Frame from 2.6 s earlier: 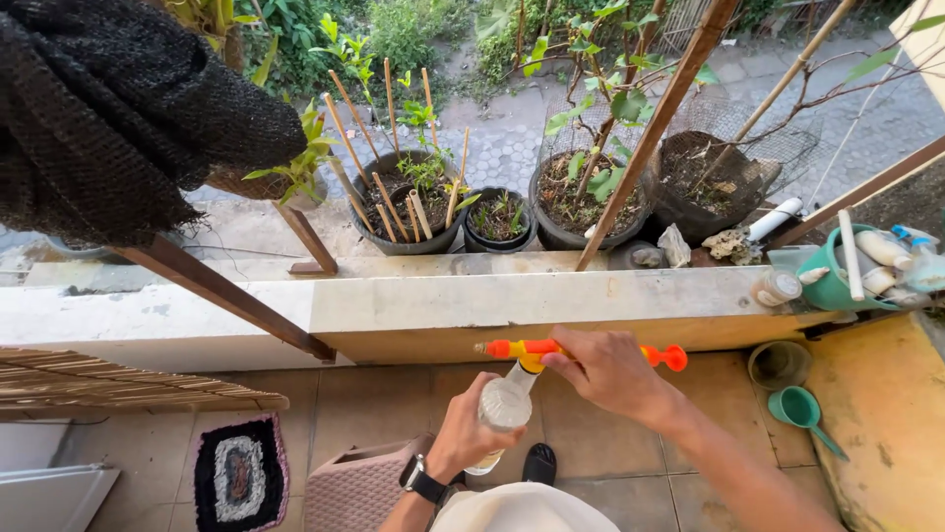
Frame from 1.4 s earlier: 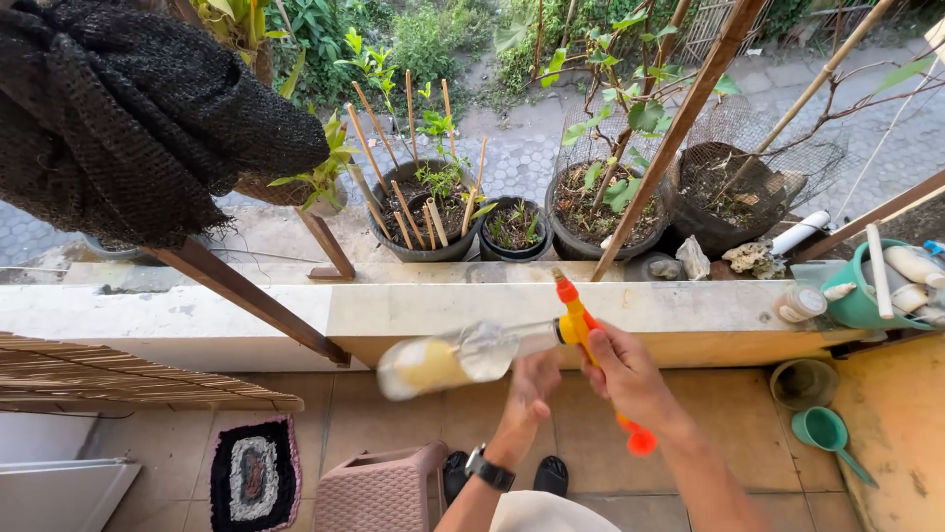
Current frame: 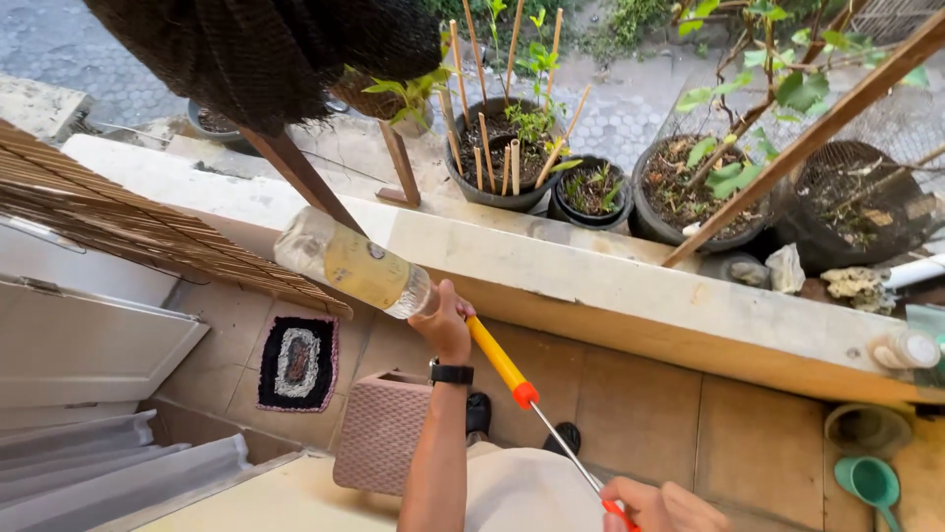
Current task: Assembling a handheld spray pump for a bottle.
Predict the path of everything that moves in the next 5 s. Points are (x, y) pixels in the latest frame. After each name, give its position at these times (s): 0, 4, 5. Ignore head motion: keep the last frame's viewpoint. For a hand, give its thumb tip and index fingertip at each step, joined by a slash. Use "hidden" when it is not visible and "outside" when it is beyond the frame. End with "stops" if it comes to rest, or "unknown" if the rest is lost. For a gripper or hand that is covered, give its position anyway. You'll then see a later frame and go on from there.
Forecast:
clear bottle with yellow label: (359, 267) (484, 204) (442, 204)
yellow and orange spray pump: (502, 364) (536, 323) (547, 345)
left hand: (446, 281)/(443, 288) (527, 269)/(524, 276) (522, 255)/(513, 264)

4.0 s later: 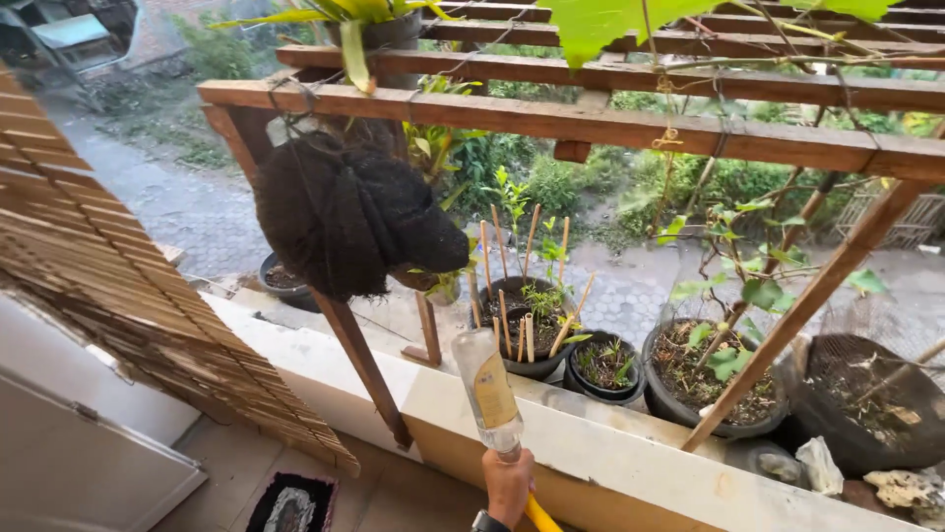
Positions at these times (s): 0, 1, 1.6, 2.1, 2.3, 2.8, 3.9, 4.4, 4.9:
clear bottle with yellow label: (489, 389) (451, 390) (448, 382) (484, 408) (459, 432) (448, 475) (463, 475) (450, 464) (432, 475)
yellow and orange spray pump: (543, 519) outside (550, 531) outside outside outside outside outside outside
left hand: (531, 456)/(528, 464) (525, 441)/(517, 450) (521, 444)/(512, 448) (553, 461)/(542, 465) (545, 465)/(538, 479) (553, 519)/(538, 517) (549, 510)/(536, 511) (540, 487)/(528, 487) (531, 494)/(518, 493)

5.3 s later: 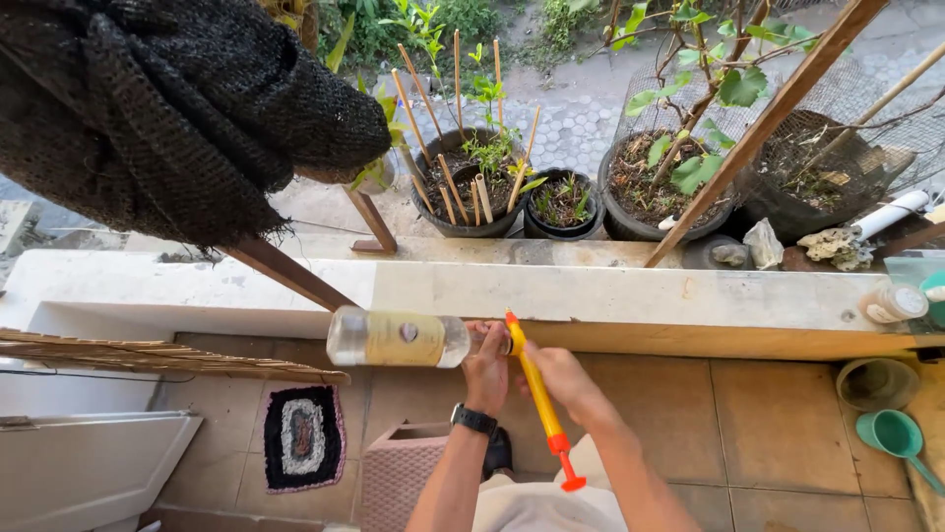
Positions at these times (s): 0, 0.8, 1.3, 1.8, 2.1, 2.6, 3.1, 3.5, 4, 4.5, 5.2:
clear bottle with yellow label: (402, 338) (461, 288) (459, 292) (459, 292) (459, 292) (464, 283) (466, 286) (466, 287) (479, 288) (473, 299) (470, 311)
yellow and orange spray pump: (540, 398) (579, 353) (585, 356) (584, 354) (586, 348) (583, 354) (586, 355) (587, 352) (598, 350) (605, 355) (595, 385)
left hand: (498, 323)/(486, 327) (541, 304)/(540, 297) (552, 308)/(543, 297) (552, 307)/(543, 295) (550, 308)/(539, 295) (550, 305)/(541, 297) (552, 304)/(542, 294) (553, 304)/(544, 293) (560, 304)/(553, 298) (570, 304)/(556, 287) (558, 333)/(547, 319)
right hand: (531, 338)/(518, 355) (562, 320)/(561, 331) (561, 283)/(550, 300) (551, 284)/(547, 291) (557, 286)/(553, 300) (556, 314)/(562, 335) (561, 313)/(565, 331) (564, 310)/(567, 327) (572, 311)/(576, 336) (584, 305)/(579, 317) (572, 337)/(571, 354)

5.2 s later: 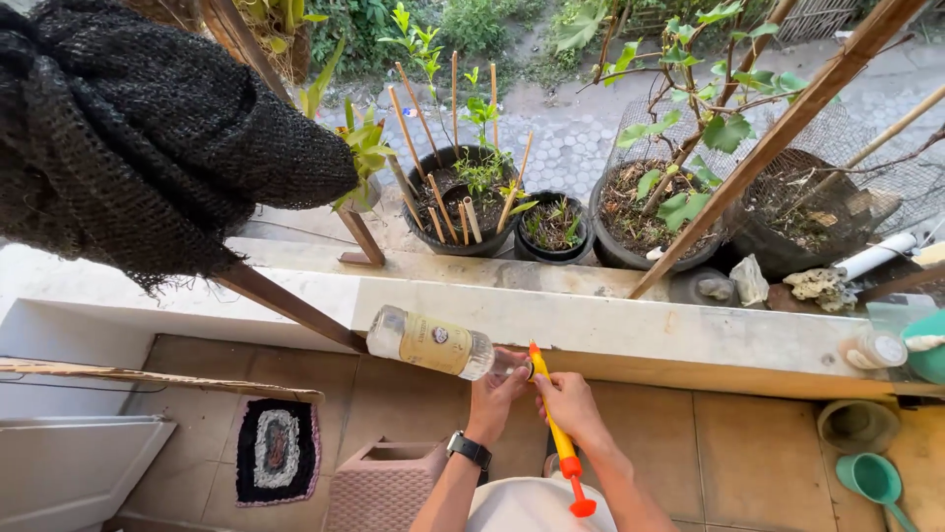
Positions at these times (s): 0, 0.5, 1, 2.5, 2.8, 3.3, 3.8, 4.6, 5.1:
clear bottle with yellow label: (434, 343) (408, 364) (462, 344) (586, 278) (629, 272) (586, 269) (616, 273) (851, 381) (872, 361)
yellow and orange spray pump: (557, 426) (527, 455) (569, 456) (620, 439) (603, 441) (578, 433) (570, 431) (731, 517) (788, 515)
left hand: (522, 370)/(511, 354) (498, 398)/(492, 379) (545, 396)/(544, 384) (635, 369)/(634, 357) (635, 372)/(633, 361) (602, 310)/(591, 278) (632, 312)/(619, 275) (861, 429)/(827, 363) (890, 416)/(874, 363)
right hand: (537, 373)/(535, 391) (515, 401)/(512, 418) (558, 411)/(556, 423) (628, 390)/(611, 401) (619, 390)/(598, 394) (595, 385)/(575, 389) (590, 384)/(569, 384) (737, 458)/(711, 453) (812, 465)/(783, 459)

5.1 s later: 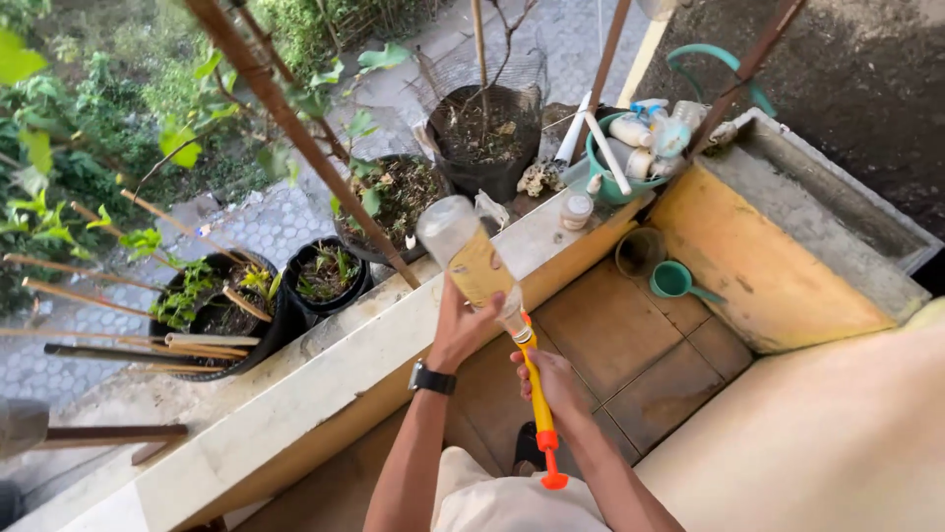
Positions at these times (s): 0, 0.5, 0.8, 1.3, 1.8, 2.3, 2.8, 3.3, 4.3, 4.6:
clear bottle with yellow label: (471, 262) (453, 228) (444, 207) (461, 190) (514, 168) (529, 163) (503, 154) (513, 142) (507, 147) (505, 153)
yellow and orange spray pump: (539, 400) (525, 366) (510, 349) (524, 326) (592, 281) (617, 263) (589, 258) stops
left hand: (503, 295)/(480, 260) (483, 265)/(461, 233) (472, 240)/(453, 212) (489, 222)/(468, 192) (546, 186)/(517, 166) (560, 178)/(535, 165) (534, 171)/(506, 156) (544, 161)/(519, 146) (540, 163)/(513, 150) (535, 169)/(511, 156)
right hand: (531, 349)/(516, 360) (515, 321)/(502, 334) (507, 301)/(493, 311) (517, 282)/(503, 295) (572, 243)/(563, 257) (596, 230)/(590, 244) (569, 224)/(562, 239) (581, 215)/(572, 228) (574, 216)/(566, 231) (575, 222)/(569, 236)

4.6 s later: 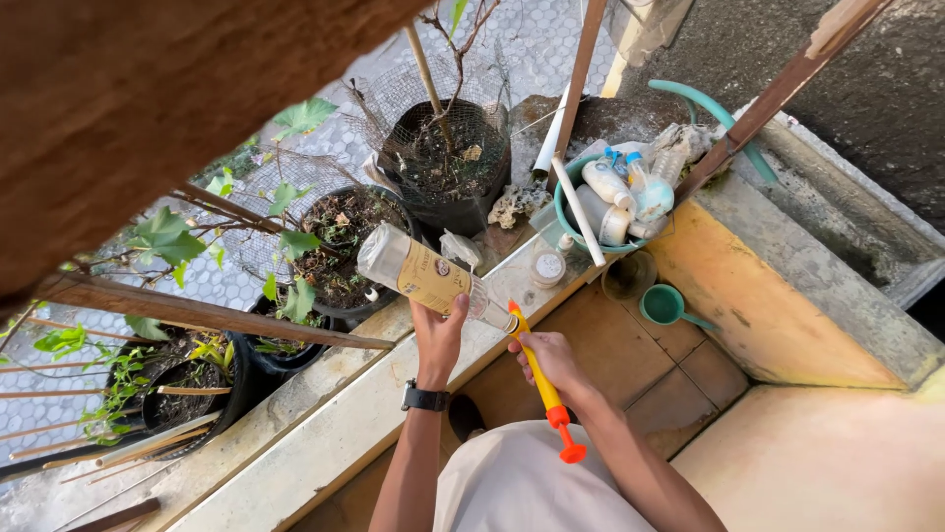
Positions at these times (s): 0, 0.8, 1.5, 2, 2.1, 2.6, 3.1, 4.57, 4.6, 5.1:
clear bottle with yellow label: (427, 275) (433, 278) (426, 284) (448, 292) (449, 287) (382, 288) hidden hidden hidden (367, 309)
yellow and orange spray pump: (542, 381) (541, 388) (541, 392) (569, 403) (569, 404) (497, 376) (474, 383) (490, 403) (486, 398) (487, 376)
left hand: (464, 297)/(437, 274) (470, 303)/(441, 277) (466, 306)/(435, 281) (527, 331)/(515, 311) (530, 321)/(524, 319) (442, 309)/(446, 319) (418, 326)/(426, 335) (438, 330)/(446, 339) (439, 330)/(446, 339) (431, 319)/(426, 327)
right hand: (524, 335)/(517, 352) (524, 340)/(513, 356) (519, 343)/(508, 359) (534, 350)/(528, 357) (538, 350)/(530, 357) (568, 422)/(555, 393) (587, 446)/(595, 462) (581, 448)/(592, 469) (588, 451)/(600, 472) (521, 385)/(529, 398)

